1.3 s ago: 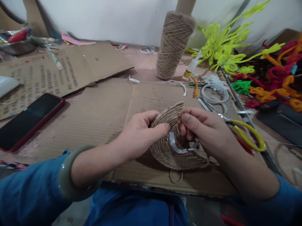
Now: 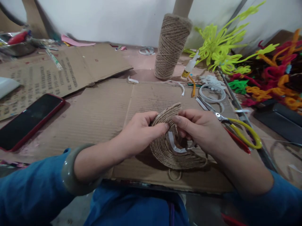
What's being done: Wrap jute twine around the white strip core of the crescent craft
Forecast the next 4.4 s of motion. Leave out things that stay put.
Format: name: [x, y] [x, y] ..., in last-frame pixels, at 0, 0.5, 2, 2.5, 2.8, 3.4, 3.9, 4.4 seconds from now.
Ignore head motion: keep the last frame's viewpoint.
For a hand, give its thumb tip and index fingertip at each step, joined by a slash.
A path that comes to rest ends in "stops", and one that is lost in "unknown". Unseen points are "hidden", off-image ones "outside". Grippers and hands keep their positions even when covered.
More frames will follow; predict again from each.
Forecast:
crescent-shaped jute twine craft with white strip: [167, 142] [168, 145] [165, 149] [164, 150] [164, 146] [165, 142] [164, 144] [163, 144]
left hand: [175, 129]/[171, 129] [177, 133]/[173, 133] [179, 123]/[173, 135] [173, 134]/[169, 136] [173, 129]/[168, 131] [176, 129]/[168, 128] [171, 129]/[166, 129] [175, 130]/[170, 129]
right hand: [168, 116]/[177, 130] [168, 119]/[180, 135] [173, 112]/[174, 121] [173, 114]/[174, 123] [176, 111]/[172, 114] [170, 122]/[172, 127] [171, 120]/[173, 129] [169, 119]/[176, 132]

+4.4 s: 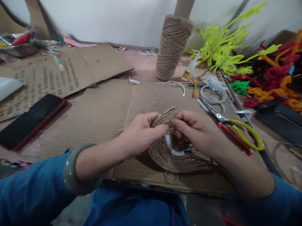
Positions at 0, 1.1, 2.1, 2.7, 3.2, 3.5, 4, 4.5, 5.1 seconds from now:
crescent-shaped jute twine craft with white strip: [164, 145] [160, 138] [163, 130] [164, 130] [165, 131] [165, 131] [163, 129] [171, 111] [168, 92]
left hand: [176, 131]/[171, 130] [168, 126]/[169, 121] [174, 127]/[172, 122] [171, 132]/[172, 124] [174, 125]/[173, 123] [170, 116]/[171, 122] [168, 111]/[168, 117] [183, 127]/[179, 127] [179, 108]/[173, 112]
right hand: [170, 120]/[177, 133] [174, 120]/[172, 121] [182, 122]/[171, 119] [180, 123]/[170, 120] [178, 128]/[167, 125] [188, 121]/[178, 114] [171, 126]/[174, 136] [177, 118]/[181, 127] [175, 121]/[175, 126]

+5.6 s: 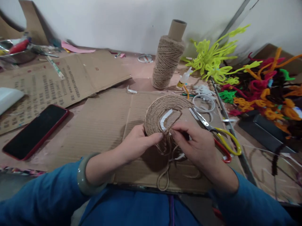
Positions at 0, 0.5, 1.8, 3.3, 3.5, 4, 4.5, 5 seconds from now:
crescent-shaped jute twine craft with white strip: [160, 116] [162, 116] [157, 110] [161, 115] [160, 115] [165, 120] [169, 128] [164, 124]
left hand: [166, 136]/[167, 136] [166, 136]/[166, 137] [161, 130]/[165, 130] [163, 134]/[161, 141] [164, 134]/[161, 140] [163, 143]/[162, 144] [166, 149]/[163, 148] [162, 134]/[159, 135]
right hand: [175, 130]/[170, 132] [167, 132]/[167, 134] [169, 135]/[162, 133] [168, 135]/[165, 137] [168, 135]/[165, 136] [176, 133]/[170, 133] [184, 122]/[179, 116] [187, 122]/[187, 119]

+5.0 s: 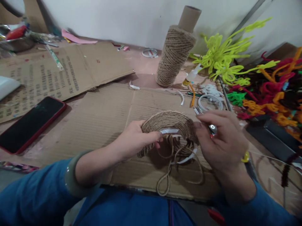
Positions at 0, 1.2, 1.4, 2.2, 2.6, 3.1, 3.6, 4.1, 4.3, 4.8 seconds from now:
left hand: [164, 136]/[161, 136] [165, 144]/[165, 140] [165, 146]/[164, 145] [164, 140]/[161, 140] [166, 137]/[161, 139] [168, 134]/[163, 137] [169, 136]/[163, 137] [164, 138]/[163, 138] [164, 138]/[163, 140] [162, 133]/[160, 137]
right hand: [194, 123]/[194, 120] [176, 141]/[170, 138] [177, 140]/[171, 139] [176, 142]/[166, 136] [174, 142]/[166, 133] [176, 141]/[167, 134] [175, 141]/[167, 133] [180, 139]/[172, 134] [181, 136]/[176, 134] [177, 135]/[173, 128]

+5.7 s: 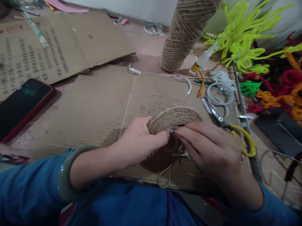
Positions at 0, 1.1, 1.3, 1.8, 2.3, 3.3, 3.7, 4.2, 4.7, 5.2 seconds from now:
crescent-shaped jute twine craft with white strip: [173, 121] [174, 121] [173, 120] [174, 120] [172, 120] [178, 108] [181, 106] [179, 105] [178, 96] [175, 97]
left hand: [171, 136]/[168, 136] [171, 137]/[170, 138] [171, 137]/[167, 138] [172, 136]/[168, 137] [171, 137]/[170, 136] [174, 126]/[176, 123] [175, 137]/[171, 135] [175, 136]/[171, 132] [182, 130]/[175, 138] [175, 127]/[169, 138]
right hand: [180, 133]/[174, 132] [182, 134]/[174, 133] [182, 135]/[175, 132] [182, 138]/[174, 133] [180, 136]/[175, 133] [171, 131]/[165, 134] [174, 129]/[175, 136] [174, 128]/[175, 135] [171, 129]/[173, 139] [179, 129]/[174, 137]

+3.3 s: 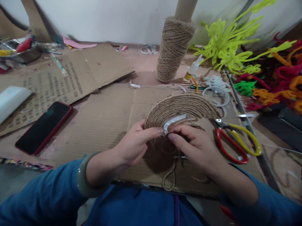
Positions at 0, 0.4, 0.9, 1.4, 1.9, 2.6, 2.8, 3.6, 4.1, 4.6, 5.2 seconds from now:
crescent-shaped jute twine craft with white strip: [171, 114] [174, 112] [172, 111] [170, 104] [167, 105] [170, 109] [171, 109] [171, 110] [169, 109] [171, 111] [171, 112]
left hand: [168, 129]/[170, 126] [171, 139]/[168, 137] [171, 138]/[168, 135] [175, 132]/[171, 139] [170, 131]/[166, 141] [169, 136]/[163, 142] [168, 138]/[163, 144] [171, 138]/[164, 147] [169, 138]/[162, 143] [169, 140]/[166, 143] [169, 138]/[165, 146]
right hand: [168, 134]/[163, 138] [171, 132]/[172, 138] [170, 131]/[172, 138] [168, 132]/[171, 141] [174, 132]/[171, 139] [174, 133]/[171, 134] [174, 133]/[171, 133] [175, 133]/[172, 136] [173, 134]/[170, 135] [174, 135]/[172, 137] [175, 135]/[173, 139]

